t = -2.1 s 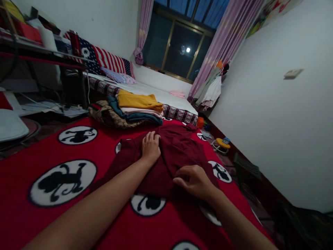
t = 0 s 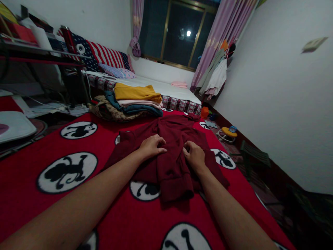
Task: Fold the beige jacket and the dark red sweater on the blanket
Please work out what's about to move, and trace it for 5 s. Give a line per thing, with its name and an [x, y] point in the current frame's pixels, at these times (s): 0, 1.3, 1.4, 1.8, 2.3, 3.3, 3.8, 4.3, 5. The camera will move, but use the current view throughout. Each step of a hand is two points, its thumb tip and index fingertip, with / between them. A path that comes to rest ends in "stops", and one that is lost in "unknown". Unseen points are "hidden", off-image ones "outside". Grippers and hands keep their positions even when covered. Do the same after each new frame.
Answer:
left hand: [166, 151]/[165, 145] [164, 184]/[173, 173] [167, 181]/[173, 179] [177, 166]/[176, 164] [168, 160]/[171, 153] [170, 145]/[169, 128] [151, 146]/[160, 146] [165, 146]/[167, 140] [158, 149]/[162, 145]
right hand: [185, 147]/[185, 147] [191, 166]/[187, 168] [191, 169]/[189, 170] [191, 151]/[191, 151] [182, 157]/[178, 150] [187, 152]/[186, 134] [193, 158]/[191, 156] [182, 148]/[182, 140] [170, 157]/[169, 145]

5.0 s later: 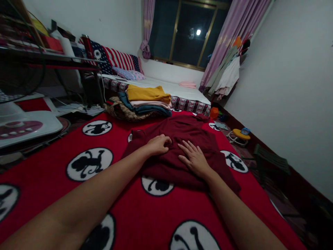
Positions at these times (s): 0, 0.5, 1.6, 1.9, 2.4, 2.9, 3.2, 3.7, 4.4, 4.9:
dark red sweater: [175, 151] [174, 151] [180, 151] [181, 153] [179, 153] [179, 162] [177, 163] [180, 177] [177, 176] [174, 163]
left hand: [167, 148]/[171, 144] [144, 168]/[145, 170] [145, 156]/[145, 150] [139, 165]/[138, 165] [127, 164]/[143, 169] [134, 177]/[134, 178] [134, 186]/[158, 177] [134, 202]/[145, 211] [169, 139]/[166, 132] [168, 140]/[166, 132]
right hand: [178, 156]/[177, 145] [193, 165]/[188, 158] [232, 193]/[229, 192] [246, 204]/[243, 205] [232, 187]/[210, 175] [237, 212]/[218, 198] [236, 217]/[207, 186] [243, 213]/[223, 208] [210, 146]/[212, 144] [201, 124]/[200, 123]

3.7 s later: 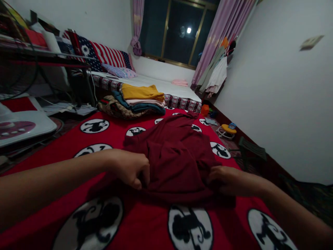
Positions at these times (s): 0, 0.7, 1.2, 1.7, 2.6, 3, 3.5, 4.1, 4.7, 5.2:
dark red sweater: [174, 163] [172, 166] [169, 156] [169, 156] [172, 167] [172, 168] [172, 168] [175, 166] [174, 170] [172, 172]
left hand: [138, 183]/[147, 189] [164, 134]/[161, 128] [163, 135]/[161, 128] [162, 134]/[160, 127] [155, 126]/[158, 125] [162, 140]/[169, 137] [169, 150]/[175, 143] [171, 134]/[172, 137] [172, 147]/[174, 145] [174, 163]/[180, 162]
right hand: [223, 185]/[209, 184] [200, 138]/[202, 137] [192, 120]/[192, 119] [193, 110]/[197, 109] [201, 165]/[197, 163] [194, 146]/[196, 138] [197, 151]/[198, 141] [202, 153]/[195, 151] [209, 147]/[213, 145] [203, 145]/[206, 142]

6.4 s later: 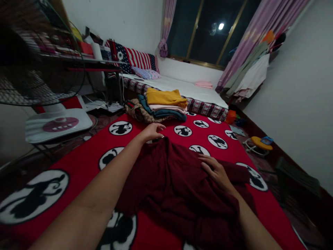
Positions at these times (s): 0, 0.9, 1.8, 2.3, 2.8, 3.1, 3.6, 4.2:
dark red sweater: [180, 186] [185, 191] [190, 191] [189, 192] [189, 189] [192, 190] [190, 189] [183, 186]
left hand: [164, 137]/[167, 129] [195, 163]/[198, 153] [199, 222]/[218, 197] [189, 152]/[185, 148] [214, 195]/[221, 177] [201, 189]/[207, 189] [197, 201]/[209, 183] [169, 134]/[168, 131]
right hand: [203, 163]/[198, 159] [203, 165]/[200, 163] [234, 171]/[238, 165] [241, 171]/[238, 165] [235, 182]/[232, 178] [239, 191]/[238, 189] [245, 197]/[246, 188] [245, 203]/[244, 188]

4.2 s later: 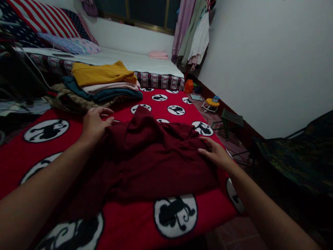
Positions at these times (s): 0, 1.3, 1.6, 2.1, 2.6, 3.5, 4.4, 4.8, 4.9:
dark red sweater: [148, 160] [153, 159] [154, 160] [153, 159] [153, 160] [156, 162] [146, 130] [146, 130] [147, 134]
left hand: [117, 116]/[115, 113] [112, 173]/[107, 177] [108, 183]/[105, 191] [116, 189]/[124, 176] [134, 188]/[133, 196] [134, 132]/[132, 123] [109, 146]/[116, 144] [96, 146]/[105, 153] [97, 150]/[106, 157]
right hand: [198, 149]/[197, 139] [208, 168]/[202, 162] [204, 167]/[200, 162] [206, 185]/[200, 168] [202, 159]/[205, 159] [179, 126]/[177, 125] [181, 151]/[179, 152] [187, 148]/[183, 148] [185, 156]/[180, 147]

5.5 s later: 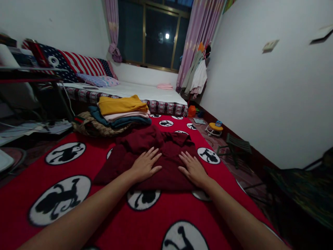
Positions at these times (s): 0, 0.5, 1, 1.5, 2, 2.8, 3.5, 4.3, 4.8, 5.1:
dark red sweater: [161, 161] [157, 160] stops
left hand: [162, 166]/[162, 154] [161, 165]/[161, 156] [154, 131]/[150, 121] [142, 134]/[138, 132] [142, 137]/[141, 137] [141, 135]/[133, 132] [128, 174]/[138, 174] [148, 173]/[155, 167] [146, 142]/[150, 135] [142, 129]/[147, 126]
right hand: [180, 165]/[178, 155] [180, 145]/[179, 138] [179, 144]/[178, 141] [179, 144]/[178, 141] [179, 144]/[177, 142] [178, 145]/[177, 144] [175, 140]/[175, 141] [158, 154]/[157, 153] [174, 148]/[172, 145] [182, 140]/[182, 135]

